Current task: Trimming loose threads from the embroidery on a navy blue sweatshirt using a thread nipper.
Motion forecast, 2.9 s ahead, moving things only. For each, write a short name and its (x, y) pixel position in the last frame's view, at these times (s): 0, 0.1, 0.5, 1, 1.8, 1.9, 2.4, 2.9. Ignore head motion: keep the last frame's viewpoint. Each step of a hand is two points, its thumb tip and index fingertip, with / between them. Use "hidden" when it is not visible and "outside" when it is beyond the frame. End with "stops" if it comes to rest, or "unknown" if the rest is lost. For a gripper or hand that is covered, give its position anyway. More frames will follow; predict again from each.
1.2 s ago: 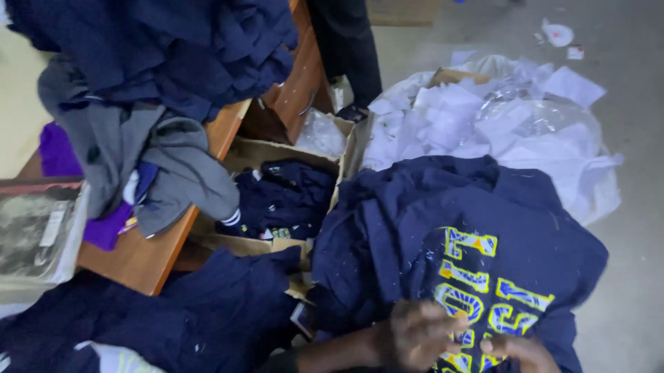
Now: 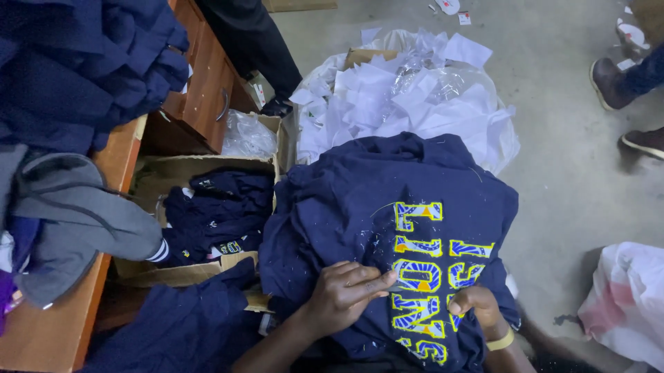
navy sweatshirt with LIONS embroidery: (392, 240) (391, 241) (392, 241) (392, 240) (395, 245) (395, 246) (399, 246) (410, 260)
thread nipper: hidden hidden (400, 303) (403, 317) (411, 319) (411, 318) (418, 326) (418, 341)
left hand: (386, 286)/(394, 275) (387, 286)/(396, 279) (394, 303)/(401, 282) (401, 318)/(408, 300) (404, 319)/(409, 305) (407, 319)/(408, 304) (415, 328)/(422, 310) (432, 345)/(434, 319)
right hand: (450, 304)/(446, 289) (447, 294)/(429, 257) (449, 300)/(442, 280) (448, 300)/(451, 295) (451, 286)/(429, 261) (452, 285)/(430, 261) (456, 291)/(443, 270) (459, 309)/(439, 278)

